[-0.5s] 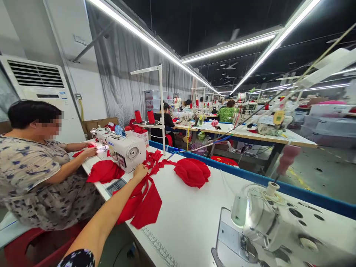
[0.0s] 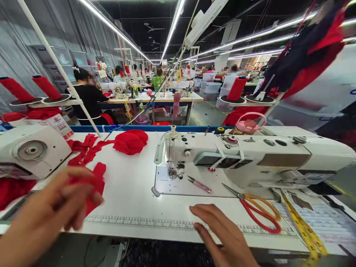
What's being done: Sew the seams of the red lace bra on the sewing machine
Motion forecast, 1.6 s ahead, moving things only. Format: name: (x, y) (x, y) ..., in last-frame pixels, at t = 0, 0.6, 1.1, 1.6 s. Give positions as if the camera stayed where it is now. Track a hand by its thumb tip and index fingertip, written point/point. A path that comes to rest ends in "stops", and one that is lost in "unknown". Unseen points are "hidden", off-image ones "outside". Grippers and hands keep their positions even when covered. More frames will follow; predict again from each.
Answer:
right hand: (200, 228)/(192, 212) (222, 213)/(235, 234) (213, 212)/(219, 221) (179, 220)/(172, 208)

